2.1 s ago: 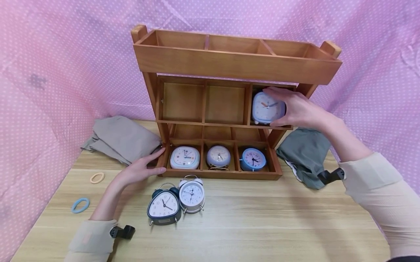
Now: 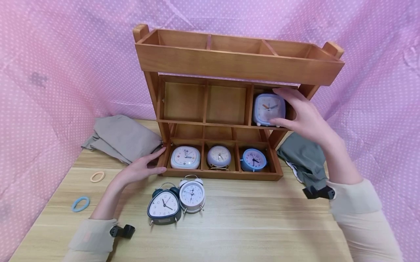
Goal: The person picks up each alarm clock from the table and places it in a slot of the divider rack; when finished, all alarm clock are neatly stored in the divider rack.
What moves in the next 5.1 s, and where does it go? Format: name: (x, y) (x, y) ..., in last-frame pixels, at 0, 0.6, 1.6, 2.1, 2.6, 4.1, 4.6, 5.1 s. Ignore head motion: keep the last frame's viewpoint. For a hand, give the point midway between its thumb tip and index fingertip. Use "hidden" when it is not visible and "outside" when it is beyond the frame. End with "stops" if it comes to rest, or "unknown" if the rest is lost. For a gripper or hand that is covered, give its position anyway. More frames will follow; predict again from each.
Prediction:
white round twin-bell alarm clock: (192, 194) (192, 194) (192, 194) (192, 194) (193, 196) (225, 115) (228, 102) (227, 103)
right hand: (271, 107) (222, 147) (189, 196) (188, 196) (189, 199) (222, 116) (225, 103) (224, 102)

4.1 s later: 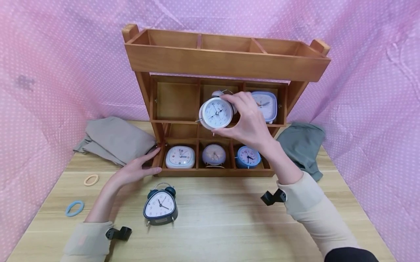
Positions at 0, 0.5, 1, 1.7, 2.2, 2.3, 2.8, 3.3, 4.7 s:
white round twin-bell alarm clock: (217, 114) (220, 101) stops
right hand: (214, 115) (218, 101) (216, 101) (218, 102) (217, 103) (217, 103) (217, 104) (218, 105) (201, 138)

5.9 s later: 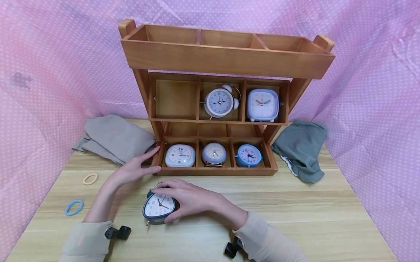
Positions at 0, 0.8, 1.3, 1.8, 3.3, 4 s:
dark teal triangular alarm clock: (159, 205) (159, 205) (161, 192) (170, 135) (173, 102) (174, 102)
right hand: (154, 209) (155, 208) (158, 193) (167, 138) (170, 103) (171, 102)

